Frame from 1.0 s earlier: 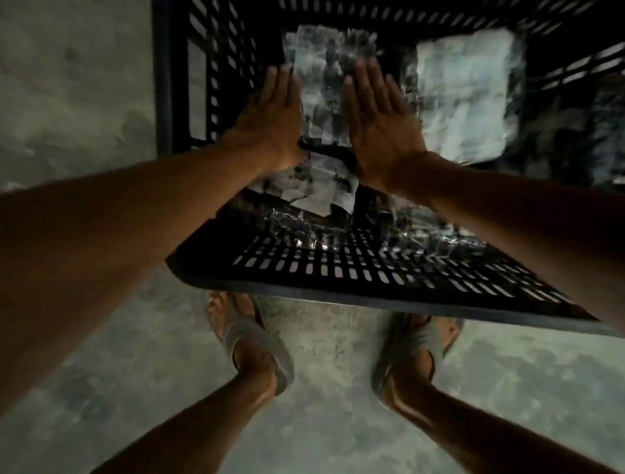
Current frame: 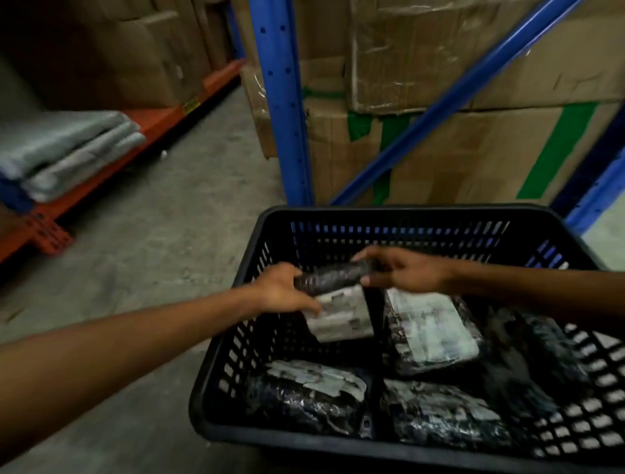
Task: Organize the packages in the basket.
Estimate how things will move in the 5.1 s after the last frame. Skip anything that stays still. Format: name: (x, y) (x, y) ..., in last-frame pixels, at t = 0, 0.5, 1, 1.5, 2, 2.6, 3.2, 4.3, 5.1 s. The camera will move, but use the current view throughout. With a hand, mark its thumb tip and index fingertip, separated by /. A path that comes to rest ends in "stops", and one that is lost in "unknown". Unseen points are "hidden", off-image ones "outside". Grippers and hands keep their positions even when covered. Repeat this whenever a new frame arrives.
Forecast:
black wrapped package with white label: (337, 301) (335, 313) (328, 327) (322, 326) hidden hidden hidden hidden hidden
black wrapped package with white label: (308, 395) (308, 395) (308, 395) (313, 400) (331, 353) (326, 302) (326, 342) stops
black wrapped package with wide barcode label: (430, 327) (430, 327) (430, 327) (430, 327) (430, 327) (430, 327) (425, 325) (377, 278) (323, 293)
left hand: (321, 310)/(311, 297) (316, 284)/(306, 285) (319, 313)/(315, 306) (245, 420)/(274, 383) (310, 291)/(306, 322) (313, 292)/(301, 281) (381, 360)/(386, 293) (327, 225)/(341, 254) (305, 284)/(309, 274)
right hand: (361, 280)/(351, 270) (353, 305)/(355, 294) (340, 324)/(355, 289) (358, 425)/(317, 364) (378, 308)/(365, 291) (337, 302)/(343, 293) (456, 337)/(440, 291) (398, 260)/(395, 259) (358, 291)/(353, 275)

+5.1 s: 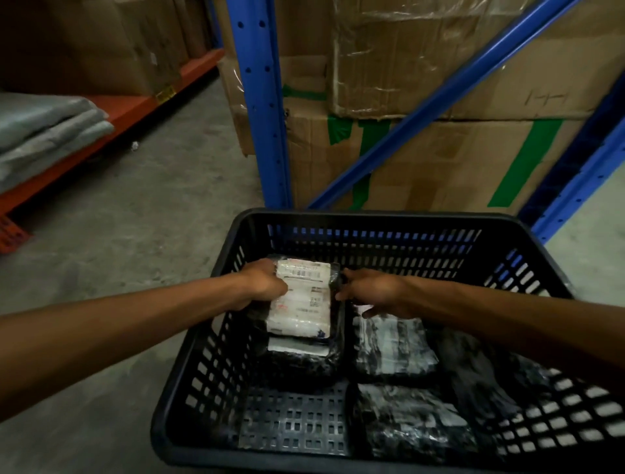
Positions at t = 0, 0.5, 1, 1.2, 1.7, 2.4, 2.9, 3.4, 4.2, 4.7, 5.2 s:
black wrapped package with white label: (393, 344) (391, 328) (386, 321) (402, 306) (405, 319) (391, 333) (409, 368) stops
black wrapped package with smudged label: (410, 421) (410, 421) (410, 421) (410, 421) (410, 421) (410, 421) (416, 422) (431, 373) (398, 314) stops
dark plastic-wrapped package: (488, 373) (488, 373) (488, 373) (488, 373) (488, 373) (488, 373) (488, 373) (488, 373) (488, 373) (492, 368) (503, 376)
left hand: (282, 290)/(287, 279) (374, 370)/(373, 319) (365, 355)/(367, 308) (392, 318)/(377, 305) (399, 314)/(375, 299) (387, 330)/(365, 315) (345, 424)/(372, 381) (373, 350)/(374, 354) (386, 299)/(367, 287) unknown
right hand: (336, 297)/(332, 280) (424, 372)/(411, 316) (419, 350)/(401, 306) (431, 320)/(413, 289) (413, 316)/(414, 305) (417, 329)/(419, 311) (459, 407)/(432, 398) (471, 329)/(452, 337) (415, 314)/(413, 307) (522, 380)/(488, 349) (535, 376)/(492, 355)

